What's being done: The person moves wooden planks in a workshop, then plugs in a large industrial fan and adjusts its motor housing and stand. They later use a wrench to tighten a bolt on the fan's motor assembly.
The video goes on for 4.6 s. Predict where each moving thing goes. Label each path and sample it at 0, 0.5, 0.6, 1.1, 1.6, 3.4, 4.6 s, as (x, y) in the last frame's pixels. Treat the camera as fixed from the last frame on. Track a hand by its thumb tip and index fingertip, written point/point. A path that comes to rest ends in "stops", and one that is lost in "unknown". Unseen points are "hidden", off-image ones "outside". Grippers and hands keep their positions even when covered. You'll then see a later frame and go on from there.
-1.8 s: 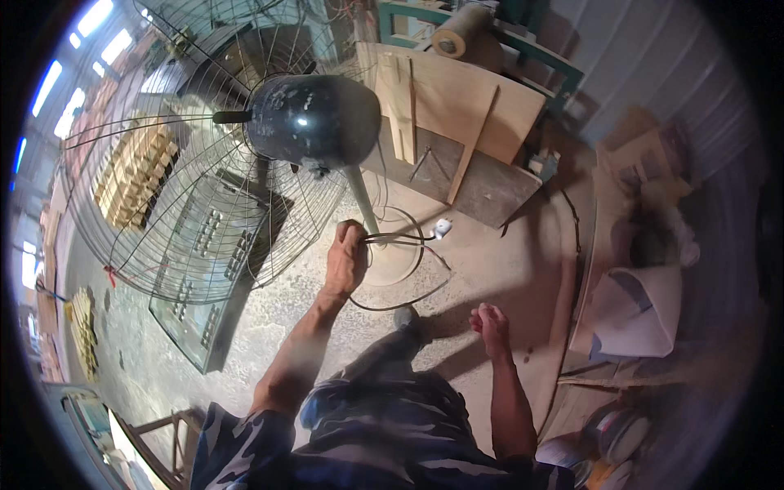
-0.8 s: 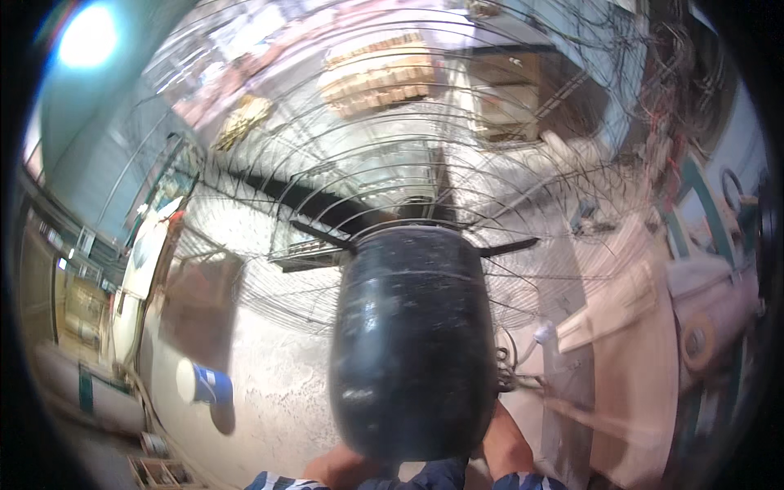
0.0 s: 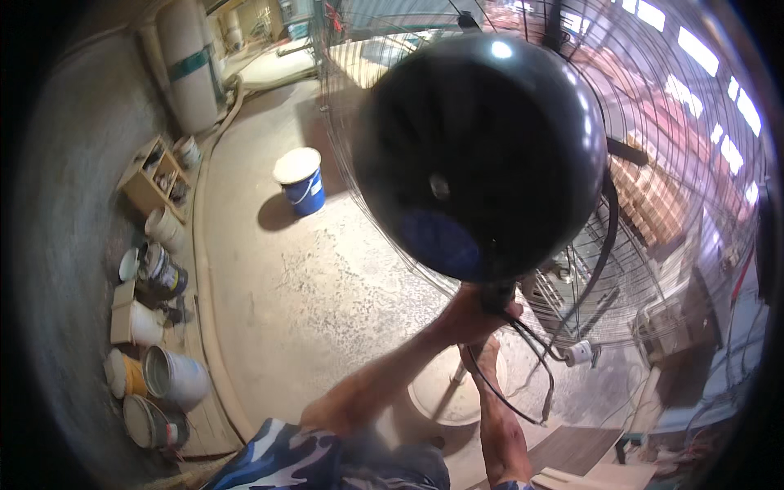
large black pedestal fan: (490, 171) (170, 86) (156, 82) (135, 99) (158, 80) (246, 32) (258, 45)
black power cord with white plug: (551, 353) (302, 125) (272, 115) (180, 123) (182, 103) (247, 51) (262, 73)
left hand: (520, 307)/(512, 293) (257, 126)/(256, 128) (228, 117)/(227, 121) (140, 117)/(136, 114) (157, 92)/(155, 90) (249, 40)/(249, 38) (265, 65)/(266, 65)
right hand: (459, 335)/(468, 334) (293, 198)/(300, 191) (265, 185)/(268, 178) (168, 170)/(167, 166) (166, 131)/(168, 129) (252, 61)/(255, 60) (224, 128)/(226, 135)

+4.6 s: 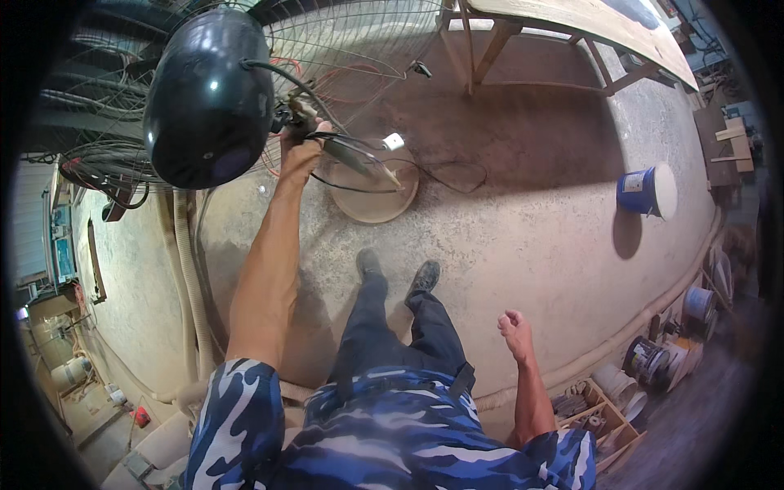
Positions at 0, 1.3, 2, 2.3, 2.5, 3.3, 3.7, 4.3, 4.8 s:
large black pedestal fan: (227, 98) (210, 60) (197, 97) (167, 112) (176, 125) stops
black power cord with white plug: (368, 149) (363, 141) (356, 162) (334, 182) (325, 217) (279, 343) (247, 359) (177, 332) (107, 303)
left hand: (328, 127)/(323, 125) (319, 134)/(319, 125) (319, 162)/(324, 151) (312, 189)/(309, 174) (302, 242)/(304, 228) (258, 370)/(255, 361) (239, 384)/(237, 379) (177, 350)/(181, 348) (119, 320)/(122, 317)
right hand: (503, 316)/(507, 311) (496, 317)/(498, 314) (457, 290)/(462, 284) (448, 278)/(451, 270) (436, 272)/(440, 263) (334, 327)/(336, 299) (284, 384)/(285, 366) (219, 346)/(228, 350) (145, 279)/(157, 266)

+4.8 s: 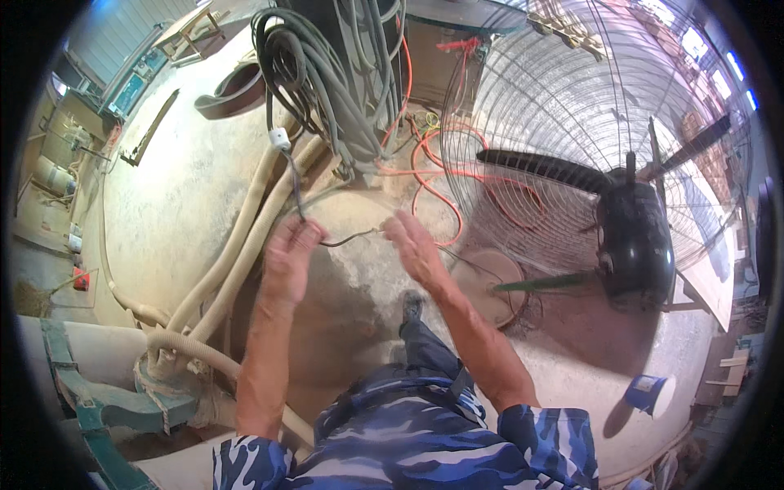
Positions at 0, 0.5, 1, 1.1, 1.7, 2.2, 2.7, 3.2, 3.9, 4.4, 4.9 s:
black power cord with white plug: (296, 190) (378, 92) outside outside outside outside outside outside outside (400, 19) (400, 19)
left hand: (314, 226)/(319, 225) (361, 179)/(355, 174) (301, 86)/(300, 84) (296, 96)/(295, 95) (297, 113)/(296, 115) (300, 135)/(301, 136) (303, 137)/(305, 138) (300, 146)/(300, 146) (323, 136)/(326, 138) (331, 188)/(339, 190) (397, 300)/(400, 297)
right hand: (393, 222)/(395, 218) (361, 78)/(355, 84) outside outside unknown

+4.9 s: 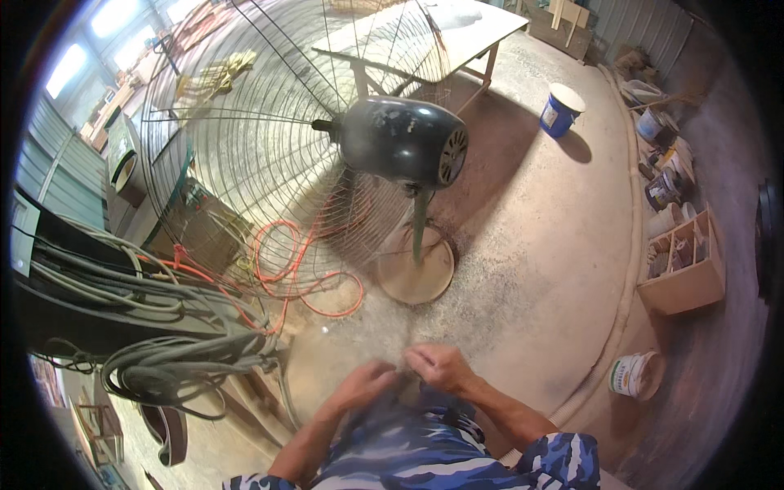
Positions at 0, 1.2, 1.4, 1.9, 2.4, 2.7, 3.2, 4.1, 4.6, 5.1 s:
left hand: (393, 376)/(392, 371) (505, 273)/(500, 278) (446, 240)/(434, 240) (470, 266)/(474, 270) (497, 266)/(504, 272) (484, 258)/(477, 266) (461, 229)/(456, 237) (409, 199)/(420, 206) (418, 197)/(422, 203) (423, 197)/(420, 199)
right hand: (413, 360)/(410, 353) (569, 255)/(565, 252) (550, 202)/(546, 197) (532, 238)/(541, 252) (533, 212)/(547, 220) (534, 216)/(546, 224) (522, 166)/(523, 164) (444, 139)/(435, 124) (445, 136)/(437, 123) (448, 134)/(439, 122)

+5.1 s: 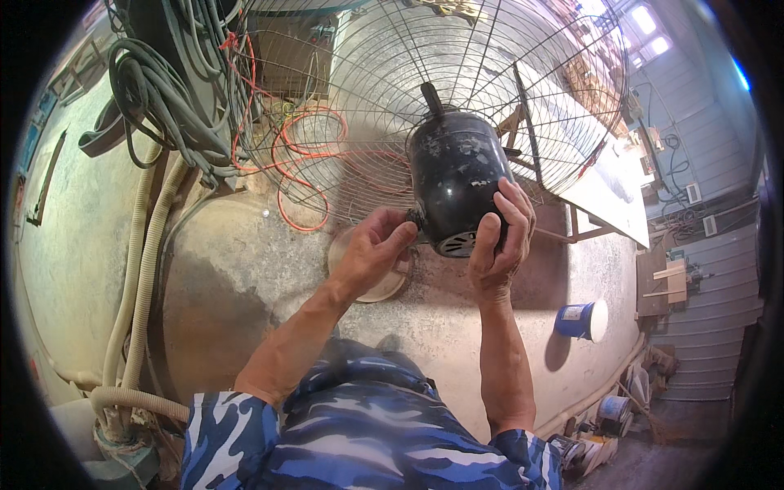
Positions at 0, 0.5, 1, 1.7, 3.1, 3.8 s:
large black pedestal fan: (457, 171) (456, 171) (457, 172) (455, 171) (513, 185) (507, 186)
left hand: (414, 225)/(413, 225) (416, 228)/(414, 226) (419, 235)/(416, 221) (413, 238)/(411, 219) (504, 203)/(491, 177) (504, 201)/(468, 147)
right hand: (492, 212)/(500, 197) (494, 216)/(500, 199) (508, 221)/(511, 197) (505, 218)/(507, 201) (470, 310)/(472, 301) (469, 345)/(464, 341)

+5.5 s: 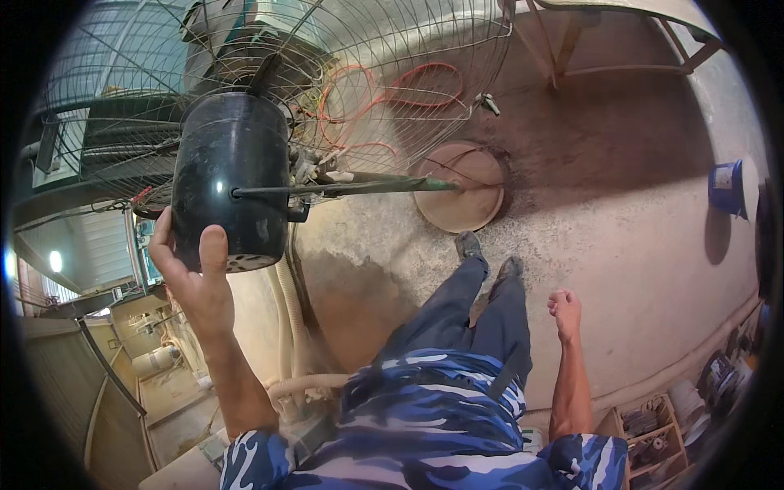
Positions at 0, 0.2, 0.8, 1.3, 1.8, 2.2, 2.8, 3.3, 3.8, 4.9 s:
large black pedestal fan: (233, 165) (234, 165) (226, 181) (232, 183) (233, 181) (230, 186) (230, 185) (235, 185) (235, 179) (235, 154)
left hand: (209, 228)/(172, 210) (198, 235)/(169, 217) (158, 221)/(190, 219) (181, 225)/(195, 217) (188, 228)/(192, 215) (180, 234)/(187, 221) (182, 229)/(191, 218) (192, 235)/(196, 217) (197, 231)/(198, 212) (217, 236)/(197, 208)
right hand: (559, 291)/(555, 293) (562, 289)/(558, 291) (599, 271)/(595, 278) (592, 259)/(589, 266) (577, 242)/(571, 246) (558, 248)/(552, 252) (545, 253)/(538, 254) (527, 240)/(521, 240) (487, 254)/(479, 252) (189, 289)/(167, 224)

